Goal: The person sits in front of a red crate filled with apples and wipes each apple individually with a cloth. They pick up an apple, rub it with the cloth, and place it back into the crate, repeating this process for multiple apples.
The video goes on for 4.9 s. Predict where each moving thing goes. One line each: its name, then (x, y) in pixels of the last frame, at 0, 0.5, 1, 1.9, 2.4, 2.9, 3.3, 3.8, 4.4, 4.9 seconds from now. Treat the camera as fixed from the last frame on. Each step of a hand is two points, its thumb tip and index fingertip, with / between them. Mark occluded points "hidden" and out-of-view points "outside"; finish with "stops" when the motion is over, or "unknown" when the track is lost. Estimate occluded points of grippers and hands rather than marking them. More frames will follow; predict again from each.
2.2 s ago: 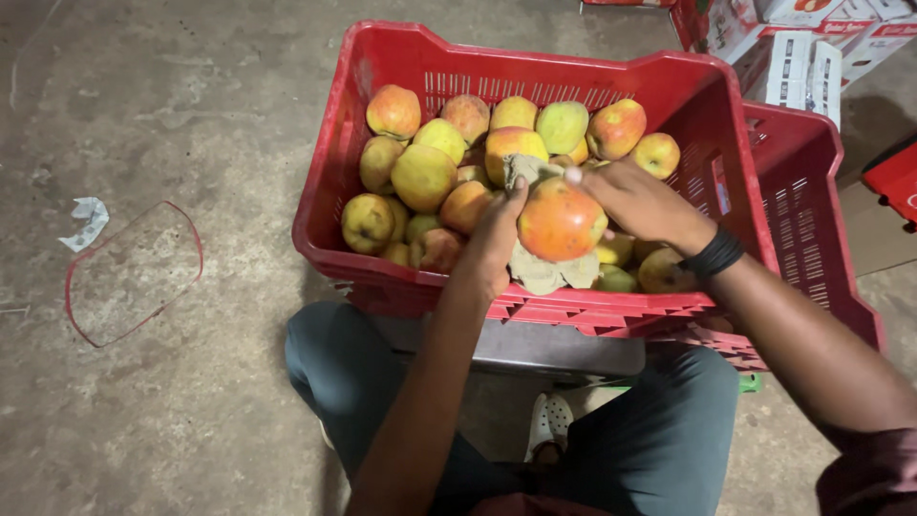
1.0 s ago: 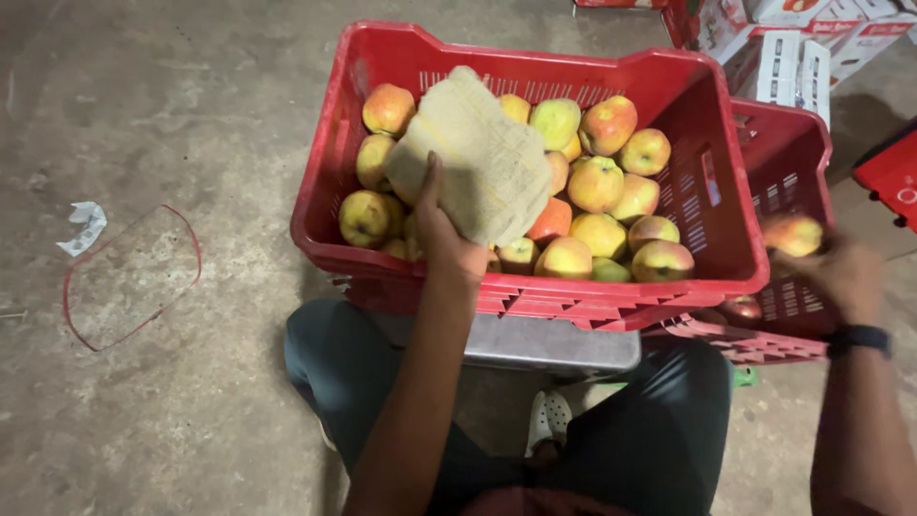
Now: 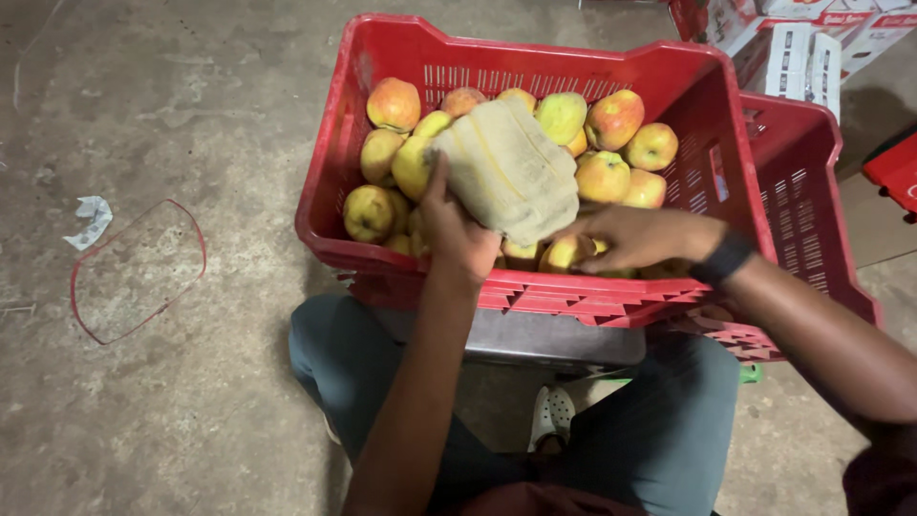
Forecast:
beige cloth: (507, 169) (501, 182) (515, 237) (520, 234) (515, 221) (509, 164) (518, 229) (504, 174) (520, 235) (530, 229)
yellow apple with red blush: (569, 254) (594, 212) (526, 203) (524, 187) (528, 168) (524, 209) (530, 177) (540, 215) (527, 191) (526, 179)
left hand: (434, 157)/(466, 134) (461, 160)/(488, 147) (471, 160)/(505, 151) (472, 164)/(505, 155) (467, 166)/(503, 154) (457, 168)/(493, 155) (466, 165)/(504, 152) (470, 165)/(507, 153) stops
right hand: (589, 270)/(551, 235) (602, 227)/(583, 185) (539, 236)/(521, 163) (538, 217)/(525, 157) (548, 199)/(542, 126) (546, 202)/(541, 183) (545, 217)/(525, 141) (555, 208)/(534, 174) (543, 218)/(530, 161) (546, 166)/(542, 140)

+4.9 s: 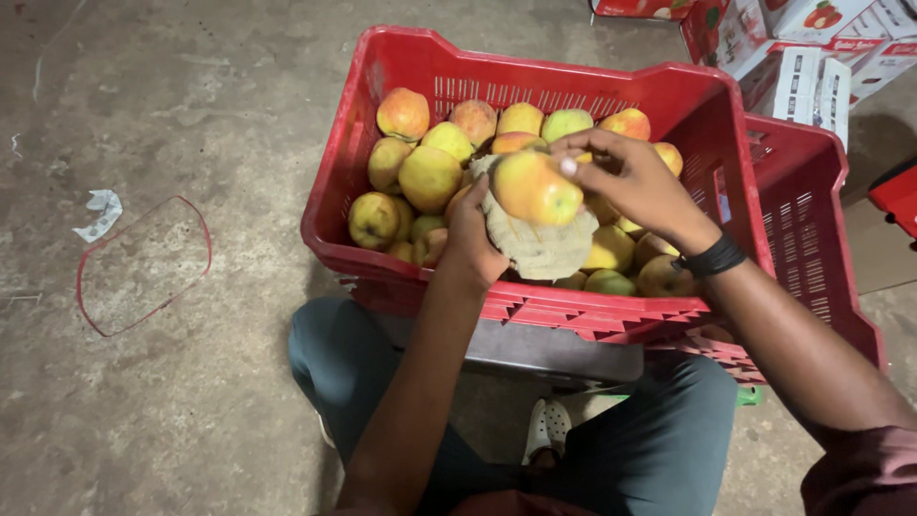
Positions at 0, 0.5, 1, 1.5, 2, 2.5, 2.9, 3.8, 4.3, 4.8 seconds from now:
beige cloth: (537, 238) (519, 182) (538, 235) (525, 174) (535, 228) (517, 179) (527, 226) (525, 222) (527, 164) (533, 244)
yellow apple with red blush: (536, 188) (550, 238) (539, 189) (553, 236) (542, 170) (547, 219) (551, 182) (529, 169) (536, 214) (542, 198)
left hand: (485, 176)/(518, 166) (485, 174)/(518, 163) (489, 176)/(523, 166) (485, 175)/(523, 166) (489, 173)/(520, 163) (487, 173)/(519, 162) (492, 174)/(523, 161) (476, 168)/(507, 151) (487, 168)/(518, 159) (490, 174)/(520, 163)
right hand: (557, 177)/(553, 151) (562, 256)/(541, 202) (560, 178)/(557, 141) (565, 235)/(530, 189) (548, 212)/(544, 142) (566, 213)/(539, 166) (550, 218)/(548, 147) (542, 213)/(544, 132) (562, 183)/(556, 176) (551, 219)/(548, 167)

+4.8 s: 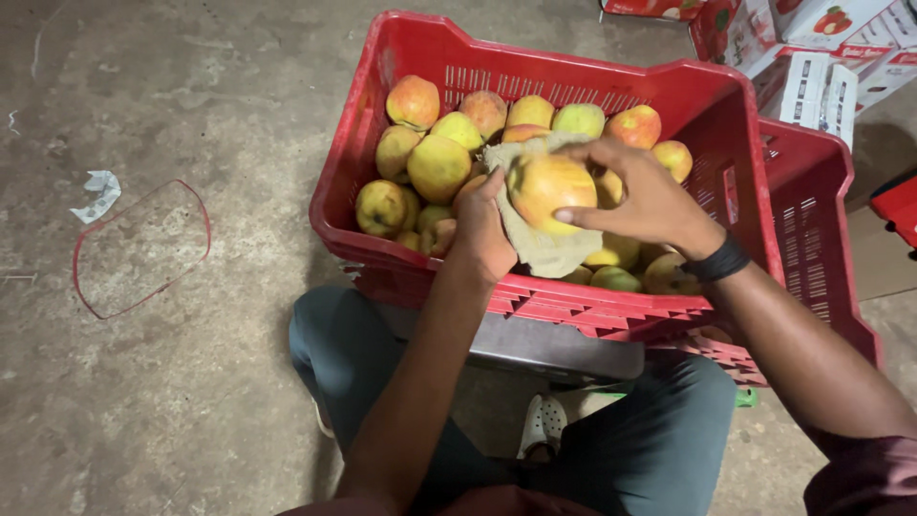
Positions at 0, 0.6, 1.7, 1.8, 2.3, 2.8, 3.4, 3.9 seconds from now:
yellow apple with red blush: (553, 192) (565, 180) (568, 198) (568, 192) (578, 203) (578, 177) (569, 203) (573, 190)
left hand: (501, 167)/(531, 157) (502, 172)/(537, 162) (506, 170)/(537, 162) (504, 168)/(537, 160) (517, 170)/(547, 168) (521, 172)/(551, 170) (518, 167)/(551, 162) (506, 169)/(536, 159)
right hand: (564, 213)/(562, 161) (561, 211)/(566, 144) (590, 169)/(604, 189) (594, 159)/(603, 178) (574, 214)/(577, 168) (599, 166)/(599, 140) (589, 176)/(571, 169) (570, 217)/(560, 150)

